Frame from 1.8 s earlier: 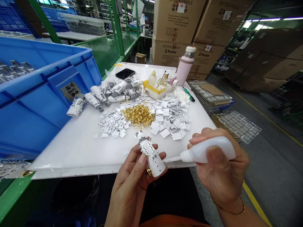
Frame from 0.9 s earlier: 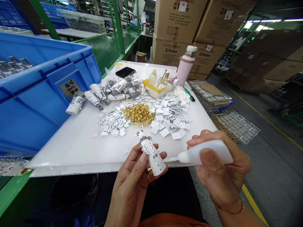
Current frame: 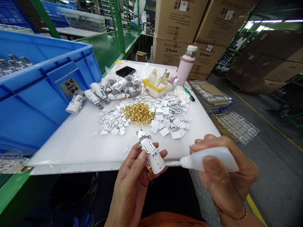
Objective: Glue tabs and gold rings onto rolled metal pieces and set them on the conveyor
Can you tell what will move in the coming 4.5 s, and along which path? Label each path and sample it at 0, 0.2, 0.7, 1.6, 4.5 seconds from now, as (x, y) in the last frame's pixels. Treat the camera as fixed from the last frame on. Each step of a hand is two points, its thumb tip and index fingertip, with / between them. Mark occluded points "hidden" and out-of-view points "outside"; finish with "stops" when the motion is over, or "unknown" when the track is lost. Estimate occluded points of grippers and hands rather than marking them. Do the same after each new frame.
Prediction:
white glue squeeze bottle: (210, 160) (210, 164) (213, 166) (224, 172) hidden
left hand: (146, 151)/(151, 142) (148, 148)/(151, 140) (146, 149)/(150, 141) (144, 150)/(145, 139) (147, 150)/(150, 140)
right hand: (204, 157)/(196, 150) (201, 160)/(194, 152) (207, 163)/(197, 154) (230, 170)/(212, 158) unknown

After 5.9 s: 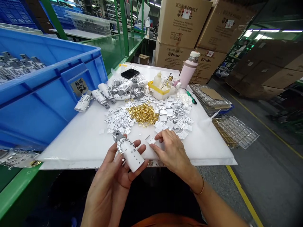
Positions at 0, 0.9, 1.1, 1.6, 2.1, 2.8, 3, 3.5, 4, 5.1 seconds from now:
white and grey rolled metal piece with gold ring: (129, 153) (150, 159) (151, 159) (153, 161) (154, 160) (153, 160) (153, 160) (154, 159) (154, 160) (157, 157)
white square metal tab: (150, 139) (156, 155) (156, 157) (158, 161) (156, 155) (158, 159) (158, 159) (154, 153) (154, 156) (158, 155)
left hand: (125, 150)/(126, 137) (148, 157)/(150, 152) (148, 157)/(152, 151) (149, 158)/(153, 151) (148, 155)/(149, 146) (149, 156)/(151, 147) (150, 155)/(152, 146) (148, 155)/(149, 143) (149, 153)/(150, 147) (153, 152)/(158, 148)
right hand: (153, 143)/(157, 142) (167, 164)/(156, 156) (170, 170)/(158, 162) (178, 177)/(160, 168) (173, 160)/(161, 158) (174, 171)/(160, 163) (174, 173)/(160, 164) (174, 158)/(161, 154) (174, 162)/(161, 157) (178, 159)/(168, 152)

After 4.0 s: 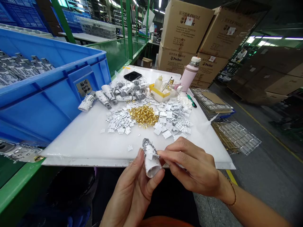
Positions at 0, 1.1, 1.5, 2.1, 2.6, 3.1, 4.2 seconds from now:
white and grey rolled metal piece with gold ring: (151, 159) (154, 156) (153, 156) (154, 160) (154, 161) (154, 161) (147, 164)
white square metal tab: (151, 154) (155, 154) (156, 155) (153, 157) (153, 161) (153, 161) (150, 166)
left hand: (147, 152)/(148, 147) (150, 152)/(156, 148) (148, 152)/(150, 138) (150, 153)/(154, 152) (151, 155)/(154, 152) (151, 154)/(153, 149) (150, 151)/(155, 145)
right hand: (170, 161)/(158, 156) (174, 159)/(164, 151) (175, 160)/(167, 152) (172, 163)/(162, 155) (176, 165)/(162, 159) (174, 169)/(159, 165) (174, 164)/(159, 162)

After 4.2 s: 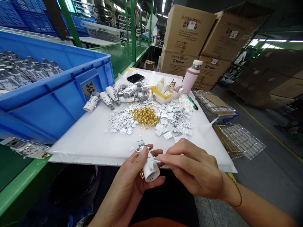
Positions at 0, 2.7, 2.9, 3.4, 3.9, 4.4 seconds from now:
white and grey rolled metal piece with gold ring: (148, 163) hidden hidden hidden (138, 143) (149, 147)
white square metal tab: hidden hidden hidden (152, 95) (158, 131) (161, 141)
right hand: (174, 164)/(159, 161) (153, 103)/(154, 102) (150, 105)/(151, 102) (151, 104)/(152, 102) (163, 133)/(165, 133) (170, 145)/(166, 142)

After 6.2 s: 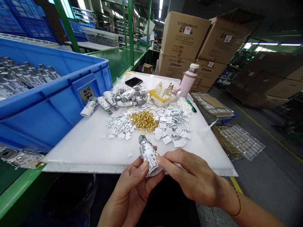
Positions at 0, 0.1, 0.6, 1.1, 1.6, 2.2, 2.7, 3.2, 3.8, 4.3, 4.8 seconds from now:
white and grey rolled metal piece with gold ring: (150, 156) (148, 156) (151, 160) (152, 146) (151, 146) (145, 149) (153, 150) (155, 151) stops
white glue squeeze bottle: (205, 131) (205, 131) (205, 131) (205, 131) (205, 131) (205, 131) (212, 135) (205, 147) (203, 148) (206, 149) (209, 152)
white square metal tab: (155, 158) (154, 161) (159, 167) (155, 156) hidden hidden hidden hidden hidden hidden hidden
left hand: (150, 163)/(150, 155) (147, 162)/(148, 153) (155, 169)/(156, 147) (150, 157)/(144, 159) (146, 159)/(143, 163) (143, 155)/(144, 157) (148, 157)/(151, 154) (150, 158)/(153, 155) stops
right hand: (172, 174)/(156, 164) (173, 174)/(157, 167) (161, 172)/(158, 153) (156, 158)/(159, 143) (155, 164)/(160, 147) (209, 134)/(220, 128) (216, 131)/(210, 140) (204, 145)/(195, 144) (200, 146)/(193, 147) (202, 146)/(195, 145) (208, 149)/(196, 148)

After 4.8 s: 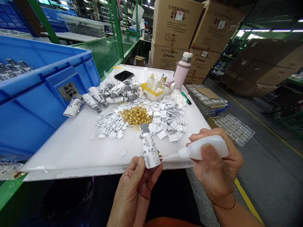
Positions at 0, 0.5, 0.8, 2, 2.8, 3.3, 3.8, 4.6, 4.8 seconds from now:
white and grey rolled metal piece with gold ring: (150, 148) (149, 148) (149, 148) (86, 157) (114, 146) (119, 145) (118, 145) (128, 149) (129, 147)
white glue squeeze bottle: (205, 148) (202, 149) (203, 147) (192, 129) stops
small white metal tab: (123, 153) (123, 153) (123, 153) (121, 155) (127, 147) (127, 150) (125, 152) hidden hidden
left hand: (144, 157)/(148, 154) (144, 157)/(148, 154) (144, 157)/(148, 155) (83, 173)/(87, 159) (109, 162)/(110, 154) (117, 160)/(118, 158) (116, 159)/(118, 159) (121, 156)/(124, 163) (121, 160)/(123, 160)
right hand: (203, 144)/(190, 143) (199, 145)/(191, 142) (205, 139)/(195, 138) (124, 153)/(117, 155) (131, 153)/(123, 154) (132, 156)/(124, 156) (132, 159)/(121, 157) (127, 165)/(126, 153) (129, 163)/(129, 155)

